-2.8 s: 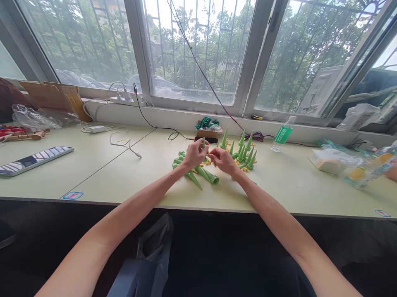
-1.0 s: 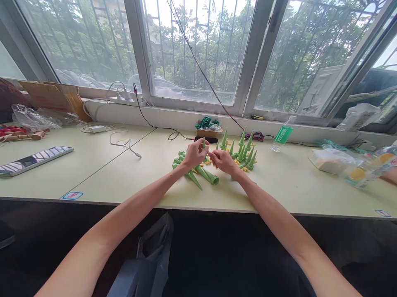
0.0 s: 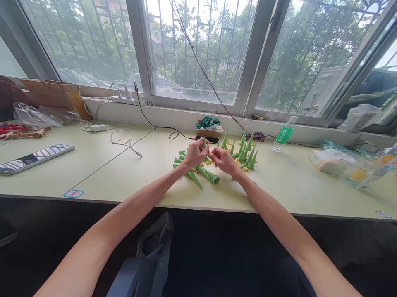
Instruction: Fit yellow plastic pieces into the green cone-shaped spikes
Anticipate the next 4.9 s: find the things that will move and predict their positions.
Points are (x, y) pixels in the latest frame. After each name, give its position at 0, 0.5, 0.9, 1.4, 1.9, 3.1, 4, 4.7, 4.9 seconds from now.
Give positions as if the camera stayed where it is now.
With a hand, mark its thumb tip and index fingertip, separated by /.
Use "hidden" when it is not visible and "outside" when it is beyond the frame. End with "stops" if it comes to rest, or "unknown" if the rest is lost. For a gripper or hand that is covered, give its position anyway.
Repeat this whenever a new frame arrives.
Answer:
green cone spike: (204, 144) (205, 144) (205, 144) (206, 145) (206, 146) (207, 162) (215, 155) (212, 152) (211, 152)
right hand: (207, 155)/(212, 158) (207, 153)/(216, 163) (208, 155)/(213, 160) (208, 153)/(216, 162) (208, 153)/(215, 164) (208, 154)/(210, 157) (216, 148)/(220, 153) (214, 149)/(213, 150) (213, 150)/(214, 154)

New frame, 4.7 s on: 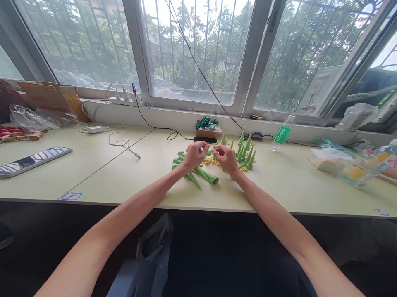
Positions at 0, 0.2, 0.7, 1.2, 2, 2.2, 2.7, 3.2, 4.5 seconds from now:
left hand: (212, 146)/(210, 150) (212, 146)/(210, 150) (211, 145)/(210, 151) (211, 146)/(211, 151) (207, 147)/(207, 150) (204, 148)/(205, 149) (202, 152)/(204, 154) (203, 153)/(202, 159) (203, 146)/(203, 144)
right hand: (213, 149)/(212, 151) (211, 151)/(213, 154) (210, 154)/(212, 159) (210, 153)/(213, 159) (210, 150)/(212, 156) (209, 149)/(211, 155) (210, 151)/(209, 151) stops

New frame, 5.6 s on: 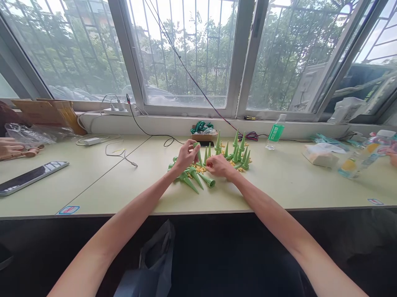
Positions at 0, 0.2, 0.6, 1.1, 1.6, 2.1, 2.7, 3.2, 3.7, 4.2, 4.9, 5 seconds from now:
green cone spike: (198, 152) (200, 153) (202, 154) (202, 158) (203, 160) (205, 160) (205, 159) (205, 161) (206, 158) (204, 164) stops
left hand: (202, 145)/(198, 145) (201, 145)/(198, 144) (203, 146)/(197, 151) (204, 149)/(199, 153) (204, 148)/(201, 158) (205, 149)/(202, 158) (206, 151)/(204, 158) stops
right hand: (208, 167)/(210, 170) (208, 168)/(210, 171) (209, 168)/(211, 171) (207, 158)/(208, 161) (205, 155)/(206, 158) (206, 154)/(206, 155) (206, 153)/(207, 155) (205, 155)/(205, 156) (209, 152)/(209, 154) (205, 155)/(206, 156) stops

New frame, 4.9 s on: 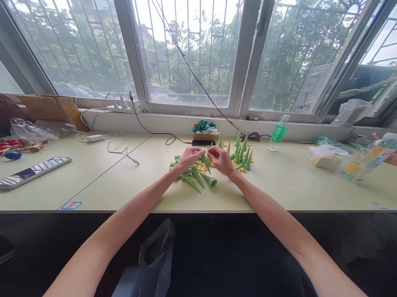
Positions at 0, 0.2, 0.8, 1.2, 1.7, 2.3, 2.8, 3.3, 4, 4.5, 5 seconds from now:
left hand: (209, 150)/(206, 156) (209, 151)/(205, 158) (208, 151)/(205, 157) (208, 151)/(202, 159) (208, 150)/(203, 160) (208, 151)/(201, 161) (207, 152)/(205, 159) (207, 152)/(205, 158) (213, 156)/(207, 158) (213, 158)/(207, 158) (214, 159)/(207, 159)

